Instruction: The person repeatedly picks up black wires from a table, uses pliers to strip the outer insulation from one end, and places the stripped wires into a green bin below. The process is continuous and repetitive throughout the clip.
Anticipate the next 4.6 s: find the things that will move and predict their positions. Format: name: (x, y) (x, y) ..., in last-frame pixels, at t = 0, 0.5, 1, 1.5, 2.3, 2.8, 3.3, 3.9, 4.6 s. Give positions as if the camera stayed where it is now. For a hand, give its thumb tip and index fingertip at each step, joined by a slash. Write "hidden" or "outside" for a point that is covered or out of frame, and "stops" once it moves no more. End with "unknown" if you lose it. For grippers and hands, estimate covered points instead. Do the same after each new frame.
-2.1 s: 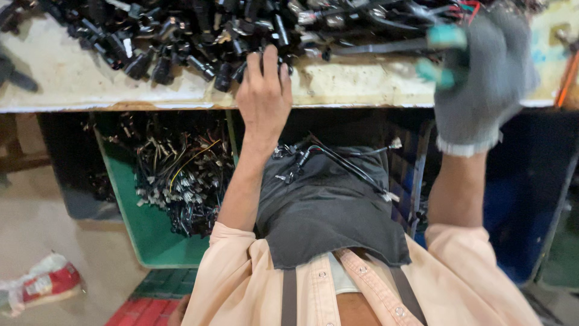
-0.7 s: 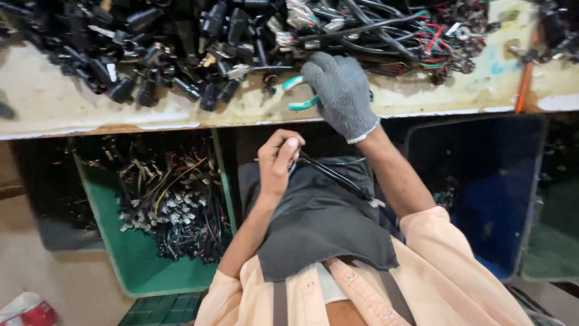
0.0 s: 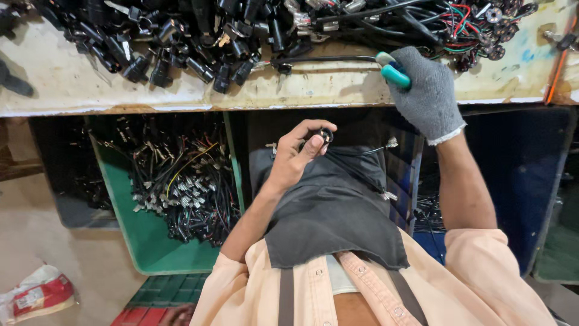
teal-handled pliers: (393, 71) (370, 139) (426, 98) (451, 2) (381, 84) (338, 161) (346, 151) (437, 147) (439, 113)
black cable with connector: (326, 60) (303, 87) (298, 109) (352, 175) hidden hidden hidden hidden hidden
black key switch barrel: (320, 137) (328, 139) (328, 163) hidden hidden hidden hidden hidden hidden
black cable with connector: hidden hidden hidden hidden (334, 57) (298, 98) (289, 109) (291, 114) (295, 111)
black key switch barrel: hidden hidden hidden hidden (289, 115) (313, 146) (316, 154) (322, 154) (320, 157)
left hand: (321, 137)/(332, 128) (336, 145)/(335, 129) (342, 169)/(333, 122) (326, 153)/(324, 130) (296, 121)/(299, 94) (326, 140)/(334, 135) (328, 147)/(336, 143) (333, 153)/(340, 144) (335, 156)/(335, 122)
right hand: (381, 74)/(386, 62) (353, 130)/(357, 128) (370, 121)/(380, 112) outside (392, 92)/(398, 78) (332, 165)/(323, 134) (334, 151)/(331, 140) (393, 140)/(395, 133) (406, 119)/(403, 118)

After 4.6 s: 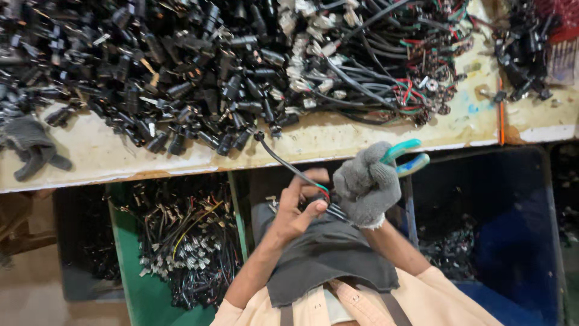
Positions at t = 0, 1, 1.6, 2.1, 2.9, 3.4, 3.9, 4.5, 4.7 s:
teal-handled pliers: (403, 158) (348, 149) (328, 215) (414, 167) (400, 122) (387, 136) (369, 141) (374, 143) (371, 149)
black cable with connector: hidden hidden (302, 148) (295, 141) (349, 214) hidden hidden hidden hidden
black cable with connector: hidden hidden hidden hidden hidden hidden (333, 117) (338, 137) (337, 138)
black key switch barrel: hidden hidden hidden hidden hidden hidden hidden (269, 142) (332, 213)
left hand: (325, 202)/(323, 172) (240, 93)/(221, 80) (327, 198)/(327, 174) (330, 208)/(325, 184) (297, 204)/(307, 179) (295, 163)/(291, 143) (287, 139)/(285, 118) (281, 150)/(264, 131) (327, 226)/(328, 202)
right hand: (377, 165)/(375, 165) (353, 149)/(359, 142) (334, 206)/(324, 193) (361, 172)/(361, 172) (382, 118)/(386, 115) (392, 119)/(396, 112) (381, 130)/(383, 119) (375, 138)/(382, 129) (380, 149)/(385, 135)

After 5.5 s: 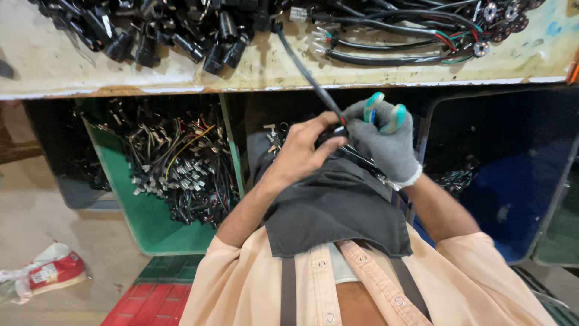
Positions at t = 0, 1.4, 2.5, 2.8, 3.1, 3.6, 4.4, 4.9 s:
teal-handled pliers: (385, 113) (449, 59) (384, 140) (385, 132) (457, 132) (426, 86) (400, 87) (383, 76)
black cable with connector: hidden (402, 16) (341, 51) (347, 67) (315, 78) (326, 69) hidden hidden
black key switch barrel: hidden hidden (340, 126) (332, 130) (328, 145) hidden hidden hidden
black cable with connector: hidden hidden hidden hidden hidden hidden (330, 72) (323, 49)
left hand: (345, 141)/(341, 116) (299, 94)/(302, 80) (344, 131)/(352, 116) (345, 135)/(345, 115) (337, 153)/(341, 133) (332, 157)/(343, 116) (264, 25)/(247, 5) (339, 124)/(327, 97)
right hand: (353, 124)/(348, 114) (448, 50)/(456, 41) (365, 122)/(364, 93) (365, 117)/(371, 113) (387, 126)/(385, 130) (385, 78)/(394, 72) (409, 90)/(411, 73) (385, 86)/(392, 65)

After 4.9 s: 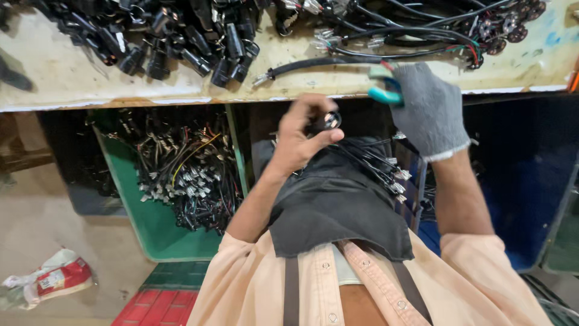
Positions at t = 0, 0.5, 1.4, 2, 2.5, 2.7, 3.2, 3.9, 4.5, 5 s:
teal-handled pliers: (385, 86) (346, 162) (432, 78) (423, 72) (443, 68) (450, 70) (424, 119) (495, 136) (485, 55) (415, 84)
black cable with connector: (326, 61) (297, 95) hidden hidden hidden hidden hidden hidden hidden hidden
black key switch barrel: (326, 121) (324, 134) hidden hidden hidden hidden hidden hidden hidden hidden
black cable with connector: hidden hidden hidden (375, 43) (373, 40) (388, 40) (362, 55) (288, 96) (386, 198) hidden
black key switch barrel: hidden hidden hidden hidden hidden (253, 31) (322, 126) (331, 149) hidden hidden
left hand: (342, 133)/(330, 108) (342, 134)/(347, 120) (332, 158)/(347, 128) unknown
right hand: (387, 95)/(394, 75) (341, 153)/(337, 140) (420, 72)/(414, 66) (431, 80)/(445, 67) (439, 74)/(449, 57) (450, 74)/(456, 58) (388, 125)/(390, 117) (400, 130)/(396, 129) (483, 60)/(491, 38) (421, 84)/(425, 69)

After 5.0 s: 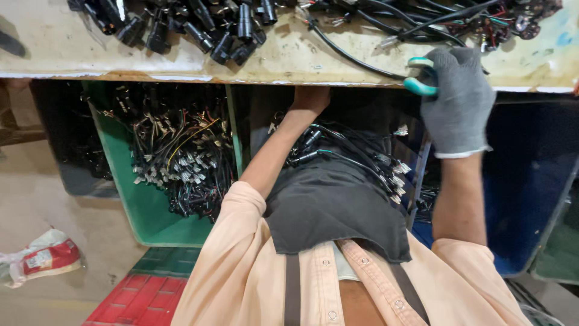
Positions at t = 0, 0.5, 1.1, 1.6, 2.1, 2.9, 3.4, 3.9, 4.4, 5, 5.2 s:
teal-handled pliers: (422, 77) (431, 76) (429, 52) (422, 124) (459, 109) (473, 75) (516, 63) (488, 144) (471, 70) (451, 12) (451, 28)
black cable with connector: (353, 60) (361, 64) (354, 42) (298, 92) (308, 100) hidden hidden hidden hidden hidden hidden
black key switch barrel: hidden (340, 124) (338, 125) (337, 131) (338, 146) hidden hidden hidden hidden hidden hidden
black cable with connector: hidden hidden hidden hidden hidden hidden (443, 31) (389, 55) (366, 54) hidden hidden
black key switch barrel: hidden hidden hidden hidden hidden hidden (349, 123) (345, 124) (343, 136) hidden hidden
left hand: (340, 81)/(341, 55) (342, 132)/(358, 109) (341, 128)/(353, 115) (348, 137)/(351, 121) (352, 154)/(353, 109) outside (349, 120)/(364, 112) (352, 128)/(357, 117) (347, 142)/(361, 118) (309, 132)/(306, 116) (256, 58)/(237, 27)
right hand: (427, 77)/(433, 62) (427, 84)/(446, 67) (419, 62)/(428, 47) (381, 127)/(386, 125) (403, 119)/(402, 126) (477, 82)/(491, 70) (469, 74)/(468, 68) (403, 128)/(403, 133) (420, 64)/(430, 56) (483, 22)/outside (469, 15)/(472, 10)

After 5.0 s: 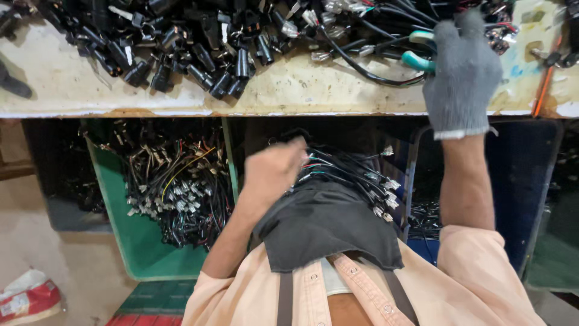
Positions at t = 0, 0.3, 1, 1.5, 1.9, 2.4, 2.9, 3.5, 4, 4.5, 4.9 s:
teal-handled pliers: (420, 52) (422, 65) (401, 73) (435, 83) (420, 92) (414, 102) (424, 93) (413, 103) (426, 83) (479, 144) (422, 109)
black cable with connector: hidden hidden hidden hidden hidden hidden hidden (387, 49) (336, 60) (290, 112) (314, 145)
black key switch barrel: (222, 85) (228, 81) (246, 98) (267, 108) (300, 139) (317, 141) (310, 142) (335, 136) (332, 130) (327, 146) (329, 177)
left hand: (303, 157)/(299, 143) (251, 92)/(235, 67) (259, 103)/(235, 94) (267, 100)/(276, 98) (304, 144)/(309, 129) (321, 138)/(329, 134) (316, 138)/(323, 134) (343, 137)/(348, 130) (335, 132)/(344, 122) (340, 150)/(341, 136) (340, 184)/(326, 126)
right hand: (447, 59)/(443, 35) (435, 55)/(437, 51) (419, 69)/(418, 57) (444, 78)/(445, 68) (422, 85)/(435, 68) (430, 101)/(432, 82) (431, 98)/(434, 73) (409, 95)/(418, 87) (384, 100)/(388, 92) (400, 134)/(395, 148) (396, 134)/(398, 131)

